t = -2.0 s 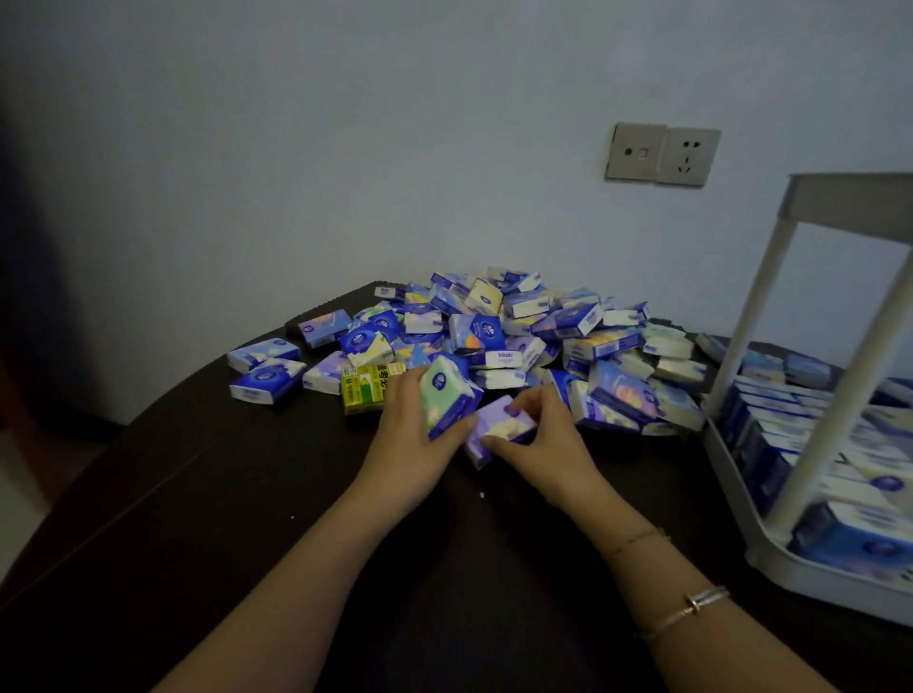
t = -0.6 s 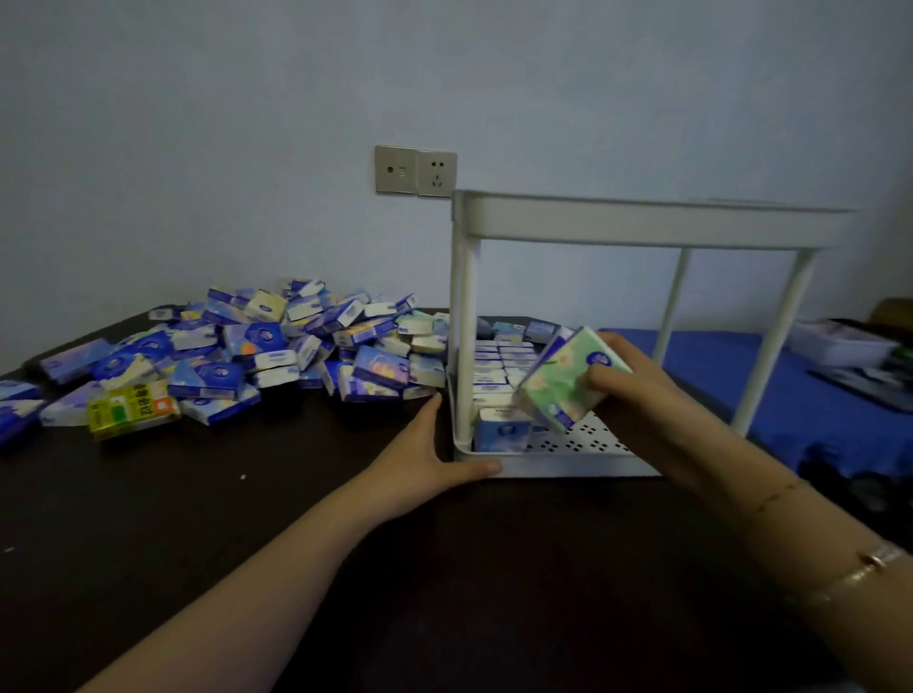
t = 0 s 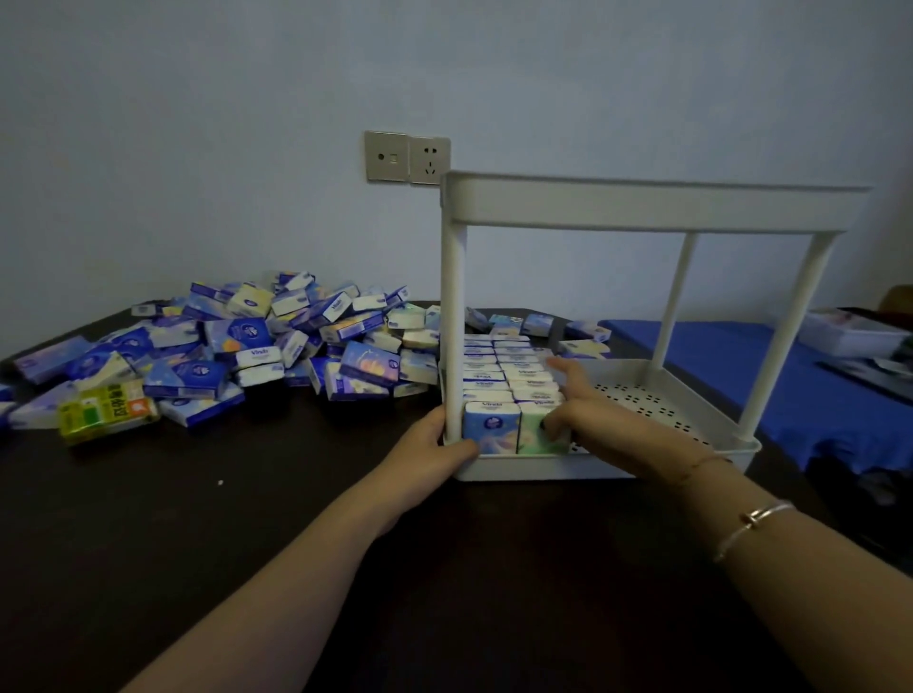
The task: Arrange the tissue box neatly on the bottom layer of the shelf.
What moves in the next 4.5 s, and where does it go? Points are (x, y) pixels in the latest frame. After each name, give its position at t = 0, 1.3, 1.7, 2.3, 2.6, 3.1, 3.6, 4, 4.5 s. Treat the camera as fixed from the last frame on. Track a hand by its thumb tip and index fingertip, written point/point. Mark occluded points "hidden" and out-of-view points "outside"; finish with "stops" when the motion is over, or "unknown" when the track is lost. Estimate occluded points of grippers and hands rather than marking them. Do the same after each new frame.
green tissue pack: (539, 427) hidden (557, 432) stops
bunch of blue and yellow tissue packs: hidden (244, 362) (266, 371) (417, 424) (484, 441) (595, 424) (635, 378) (623, 397) (633, 405)
left hand: (483, 443)/(478, 401) (203, 400)/(185, 362) (208, 358)/(179, 349) (387, 372)/(419, 382) (499, 490)/(480, 396) (599, 485)/(573, 372) (546, 352)/(537, 336) (584, 351)/(559, 339) (609, 414)/(577, 372)
right hand: (541, 432)/(537, 361) (267, 392)/(255, 329) (261, 381)/(258, 353) (427, 416)/(422, 377) (512, 442)/(493, 364) (605, 451)/(601, 363) (640, 366)/(607, 345) (620, 388)/(601, 364) (631, 390)/(607, 369)

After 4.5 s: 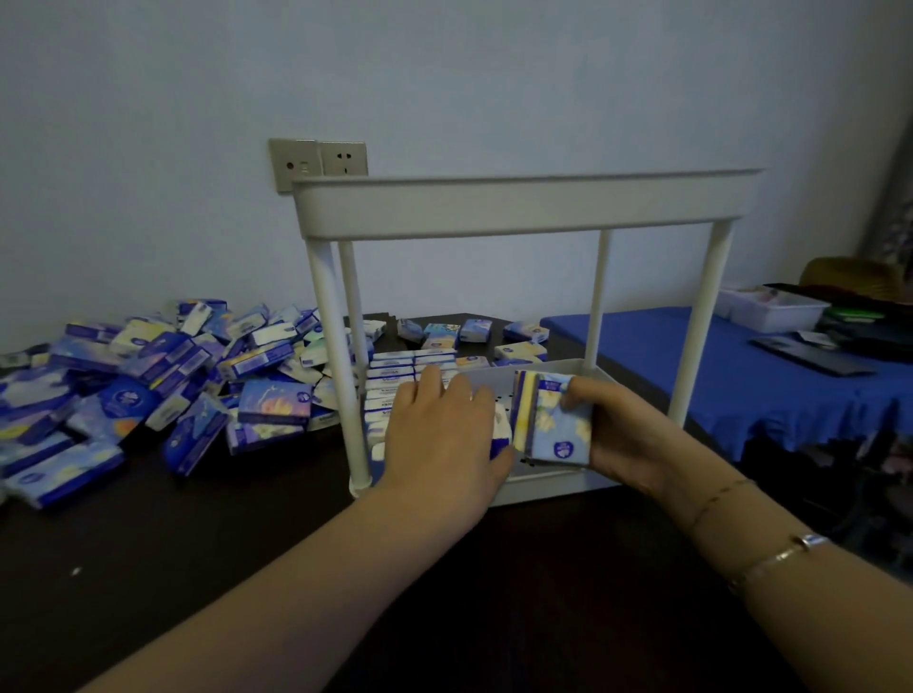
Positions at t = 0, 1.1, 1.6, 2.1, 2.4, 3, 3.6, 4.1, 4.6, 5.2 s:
bunch of blue and yellow tissue packs: (552, 419) (502, 381) (485, 375) stops
bunch of blue and pink tissue packs: hidden hidden hidden hidden (221, 442) (221, 439) (180, 433) (196, 460) (214, 436) (204, 476)
left hand: (525, 433)/(492, 387) (453, 380)/(442, 351) (450, 382)/(438, 354) (430, 361)/(438, 331) (363, 368)/(412, 376) (211, 471)/(175, 424) (182, 431)/(139, 410) (232, 471)/(215, 405) (186, 463)/(210, 426) (209, 498)/(196, 394)
right hand: (550, 401)/(525, 381) (496, 375)/(499, 350) (508, 401)/(519, 355) (493, 444)/(504, 399) (510, 439)/(495, 380) (248, 479)/(216, 442) (212, 453)/(240, 407) (214, 412)/(218, 441) (222, 423)/(231, 406) (202, 537)/(226, 457)

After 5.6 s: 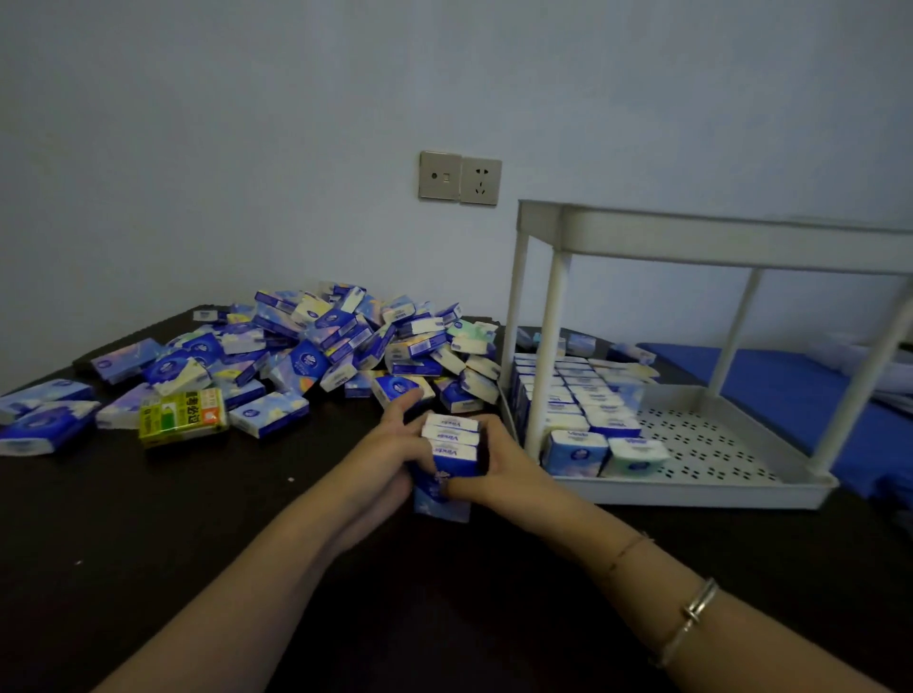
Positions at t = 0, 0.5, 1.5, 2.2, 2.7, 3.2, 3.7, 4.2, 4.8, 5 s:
bunch of blue and pink tissue packs: (448, 460) (635, 395) (640, 401) (630, 409) (643, 411) stops
light blue floral tissue pack: (268, 414) (268, 414) (268, 414) (268, 414) (268, 414) (268, 414) (257, 415) (272, 457) (339, 514) (339, 514)
dark blue floral tissue pack: (47, 427) (47, 427) (47, 427) (47, 427) (47, 427) (47, 427) (47, 427) (89, 426) (225, 403) (289, 432)
blue and orange tissue pack: hidden hidden hidden hidden hidden hidden (274, 376) (294, 393) (367, 452) (377, 452)
left hand: (431, 468)/(436, 384) (564, 375)/(545, 352) (564, 413)/(566, 396) (563, 415)/(564, 397) (561, 390)/(541, 352) (285, 394)/(288, 375) (214, 398)/(163, 362) (111, 424)/(58, 398) (249, 411)/(212, 373) (302, 452)/(296, 376)
right hand: (437, 489)/(451, 424) (630, 409)/(629, 367) (643, 426)/(625, 396) (618, 379)/(611, 401) (667, 382)/(654, 372) (397, 418)/(383, 418) (253, 385)/(266, 351) (237, 438)/(254, 396) (359, 469)/(346, 418) (372, 478)/(371, 416)

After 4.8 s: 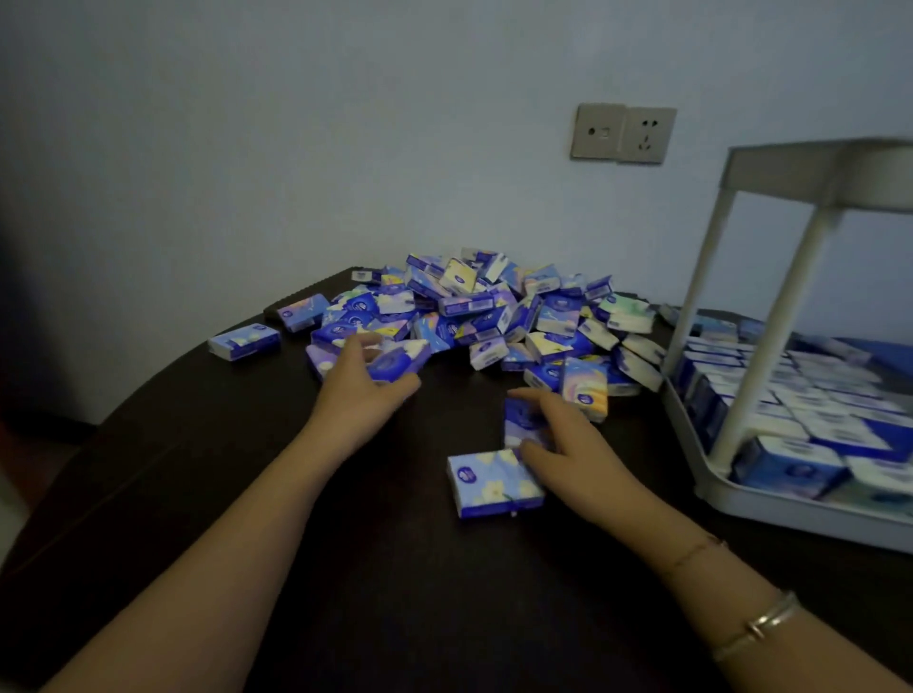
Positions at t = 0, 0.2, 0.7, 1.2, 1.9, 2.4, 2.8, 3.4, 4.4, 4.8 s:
light blue floral tissue pack: (494, 481) (494, 481) (505, 488) (516, 385) outside outside outside outside (898, 448) hidden
dark blue floral tissue pack: (392, 359) (452, 394) (495, 455) (486, 373) outside outside outside outside outside outside
blue and orange tissue pack: (526, 424) (534, 427) (552, 420) (578, 369) outside outside outside outside (898, 434) hidden
left hand: (415, 369)/(383, 330) (466, 415)/(462, 339) (522, 493)/(526, 434) (530, 349)/(515, 336) outside outside outside (912, 374)/(909, 351) (862, 495)/(874, 458) (840, 348)/(885, 371)
right hand: (518, 441)/(505, 387) (530, 452)/(528, 388) (537, 449)/(551, 376) (563, 411)/(575, 315) outside outside outside outside outside/(912, 417) outside

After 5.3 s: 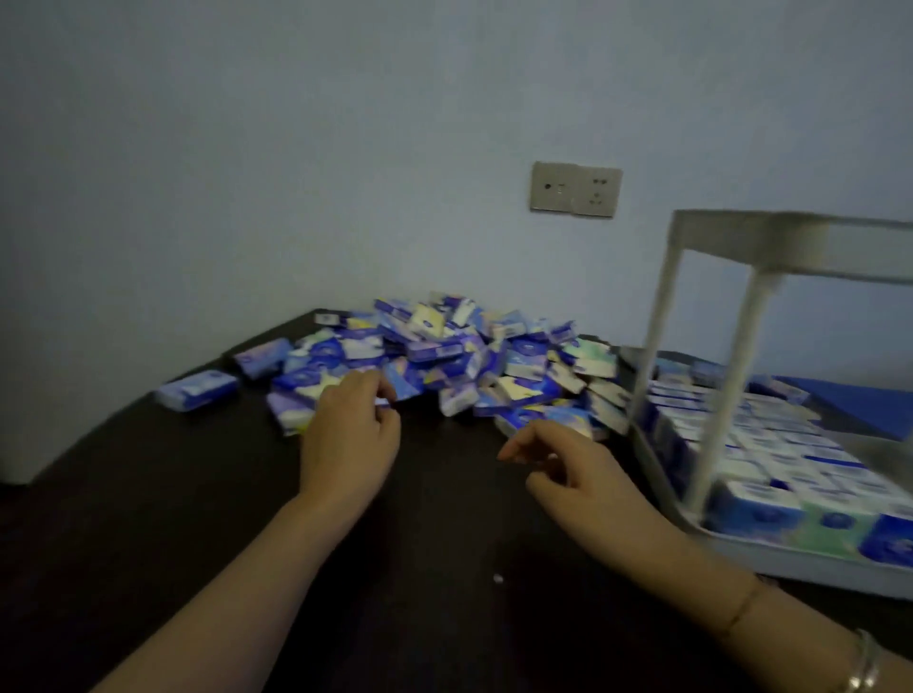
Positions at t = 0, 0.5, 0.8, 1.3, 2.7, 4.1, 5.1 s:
bunch of dark blue tissue packs: (311, 386) (296, 382) (283, 398) (297, 391) outside (814, 426) outside
left hand: (385, 407)/(394, 395) (316, 403)/(305, 385) (300, 389)/(274, 381) (312, 405)/(271, 362) (901, 450)/(789, 389) (805, 432)/(763, 395) (731, 429)/(783, 437)
right hand: (531, 480)/(500, 456) (342, 392)/(329, 357) (315, 388)/(302, 397) (351, 404)/(353, 356) outside/(825, 424) (797, 456)/(794, 441) (893, 474)/(857, 469)

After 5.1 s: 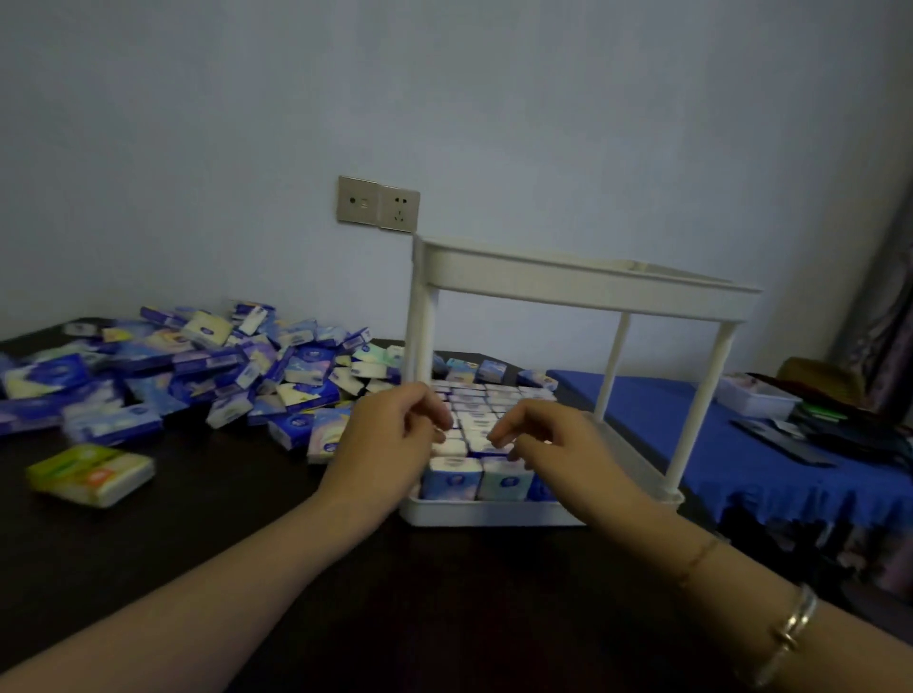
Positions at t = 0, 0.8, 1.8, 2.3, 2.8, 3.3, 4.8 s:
bunch of blue and cream tissue packs: hidden (191, 406) (185, 415) (207, 421) (206, 428) (199, 423) (580, 421)
left hand: (418, 414)/(448, 417) (165, 438)/(183, 409) (208, 420)/(183, 418) (235, 462)/(213, 378) (242, 448)/(197, 369) (230, 412)/(201, 384) (520, 397)/(510, 370)
right hand: (516, 437)/(491, 436) (261, 422)/(293, 382) (234, 432)/(275, 394) (202, 388)/(222, 423) (271, 407)/(283, 390) (245, 391)/(270, 369) (586, 414)/(586, 399)

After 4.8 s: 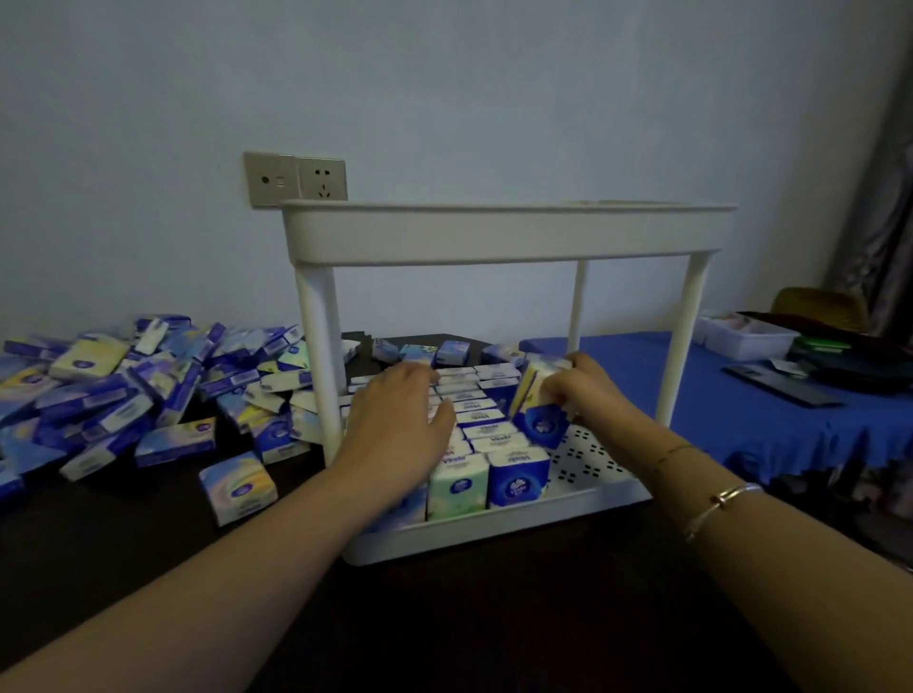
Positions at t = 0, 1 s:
left hand: (453, 389)/(442, 356) (353, 426)/(382, 436)
right hand: (545, 394)/(546, 374) (450, 424)/(417, 422)

